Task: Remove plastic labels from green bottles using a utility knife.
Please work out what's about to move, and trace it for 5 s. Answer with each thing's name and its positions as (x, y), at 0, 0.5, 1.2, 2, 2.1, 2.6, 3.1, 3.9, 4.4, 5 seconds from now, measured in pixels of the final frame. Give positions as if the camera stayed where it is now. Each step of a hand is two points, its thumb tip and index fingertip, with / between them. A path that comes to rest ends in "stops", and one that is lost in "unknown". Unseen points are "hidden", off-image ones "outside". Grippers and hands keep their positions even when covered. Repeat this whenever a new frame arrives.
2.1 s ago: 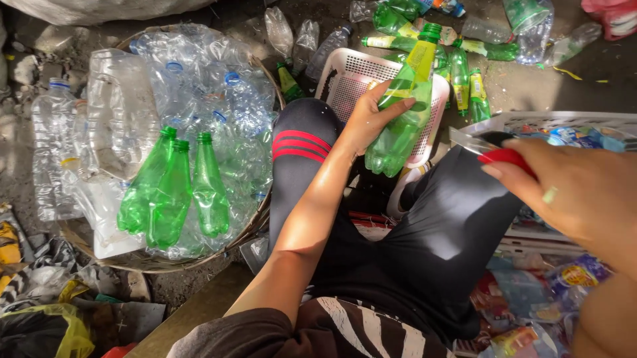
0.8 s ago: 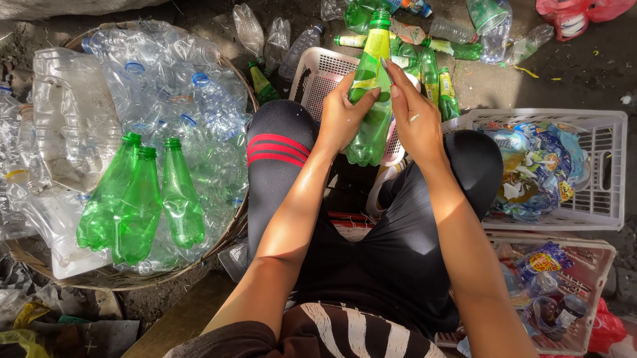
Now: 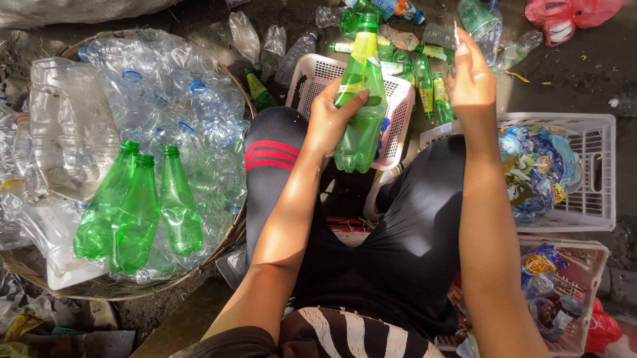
green plastic bottle: (360, 97) (370, 104) (370, 111) (366, 118) (365, 117) (369, 109) (373, 113) (361, 102) stops
red utility knife: (459, 42) (559, 163) (416, 118) (393, 110) (389, 108) (416, 72) (442, 37) hidden hidden hidden
left hand: (367, 94)/(369, 81) (366, 90)/(376, 88) (338, 79)/(371, 88) (343, 76)/(368, 96) (343, 75)/(366, 91) (368, 94)/(373, 96) (378, 103)/(373, 97) (365, 91)/(363, 84) (360, 91)/(357, 85) (367, 93)/(360, 85)
right hand: (471, 50)/(467, 34) (543, 163)/(564, 164) (399, 123)/(388, 87) (391, 121)/(371, 101) (388, 117)/(373, 98) (410, 68)/(399, 50) (451, 48)/(458, 23) (386, 91)/(381, 64) (449, 46)/(453, 24) (390, 86)/(388, 52)

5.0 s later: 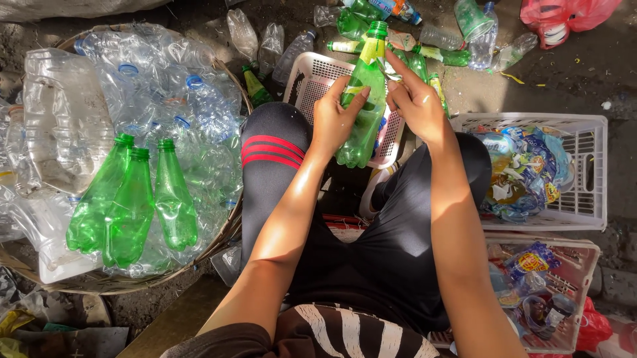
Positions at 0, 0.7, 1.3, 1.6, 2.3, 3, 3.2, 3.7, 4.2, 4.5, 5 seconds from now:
green plastic bottle: (363, 99) (362, 96) (360, 100) (361, 100) (369, 108) (381, 110) (385, 108) (397, 132) (382, 160) (371, 121) (361, 112)
red utility knife: hidden hidden (406, 118) (406, 100) (412, 85) (437, 81) (441, 75) (459, 62) (487, 92) (479, 79) (570, 113)
yellow and white label strip: hidden hidden hidden hidden hidden (416, 69) (419, 67) (431, 81) (445, 97) (435, 70) (551, 95)
left hand: (368, 91)/(361, 83) (363, 89)/(355, 78) (361, 89)/(367, 80) (364, 91)/(366, 82) (374, 103)/(366, 88) (382, 100)/(384, 89) (384, 96)/(392, 90) (394, 122)/(406, 114) (385, 147)/(399, 141) (379, 117)/(373, 95) (364, 100)/(364, 90)
right hand: (391, 85)/(390, 51) (381, 77)/(378, 54) (407, 71)/(398, 70) (406, 73)/(394, 61) (397, 76)/(409, 78) (420, 64)/(421, 71) (425, 59)/(426, 67) (460, 56)/(440, 60) (480, 64)/(481, 71) (464, 54)/(464, 60) (594, 83)/(584, 90)

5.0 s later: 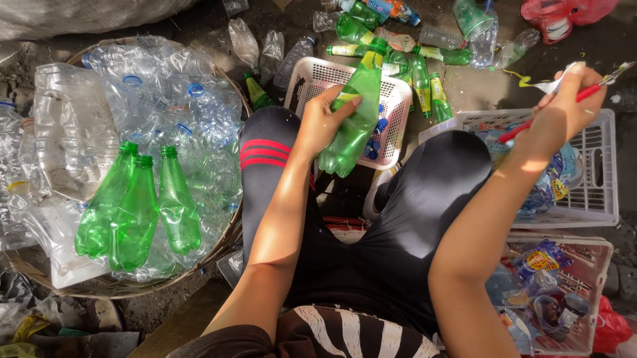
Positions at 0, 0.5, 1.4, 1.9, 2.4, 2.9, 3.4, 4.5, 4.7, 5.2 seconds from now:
green plastic bottle: (356, 111) (368, 111) (375, 106) (380, 113) (380, 116) (380, 87) (377, 107) (372, 89) (371, 97) (368, 120)
red utility knife: (567, 102) (577, 158) (409, 81) (434, 93) (430, 111) (414, 115) (416, 125) (420, 91) (423, 89) (417, 108)
yellow and white label strip: hidden hidden hidden (418, 60) (425, 70) (403, 70) (408, 83) (405, 79) stops
left hand: (358, 99)/(358, 89) (370, 105)/(373, 95) (377, 104)/(366, 85) (379, 104)/(387, 95) (363, 101)/(384, 97) (386, 109)/(365, 71) (365, 93)/(369, 83) (364, 91)/(358, 77) (363, 90)/(359, 78) (358, 91)/(375, 86)
right hand: (590, 70)/(580, 78) (566, 165)/(573, 162) (399, 74)/(412, 67) (429, 64)/(429, 67) (432, 70)/(430, 73) (420, 74)/(412, 74) (422, 82)/(418, 84) (389, 76)/(400, 66) (395, 75)/(399, 74) (410, 73)/(408, 73)

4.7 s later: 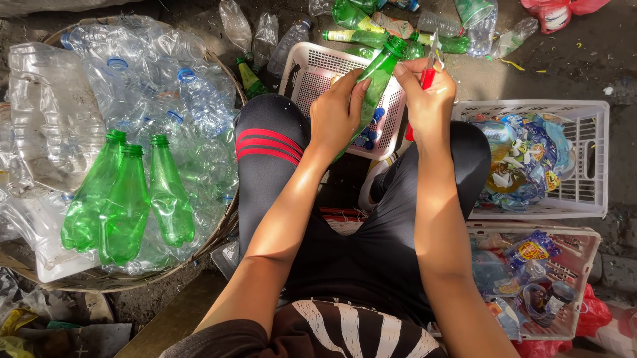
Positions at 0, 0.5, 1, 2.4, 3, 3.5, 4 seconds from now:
green plastic bottle: (372, 89) (369, 114) (362, 102) (350, 94) stops
red utility knife: (426, 83) (419, 102) (531, 98) (370, 129) (370, 130) (356, 113) (365, 114)
yellow and white label strip: (407, 70) (407, 67) (518, 51) hidden hidden hidden hidden
left hand: (364, 82)/(360, 70) (359, 83)/(376, 78) (340, 70)/(365, 72) (322, 65)/(348, 65) (337, 70)/(347, 72) stops
right hand: (398, 67)/(402, 66) (413, 65)/(411, 65) (532, 59)/(536, 63) (356, 124)/(377, 108) (353, 124)/(370, 86) (351, 114)/(368, 72) (364, 117)/(361, 84)

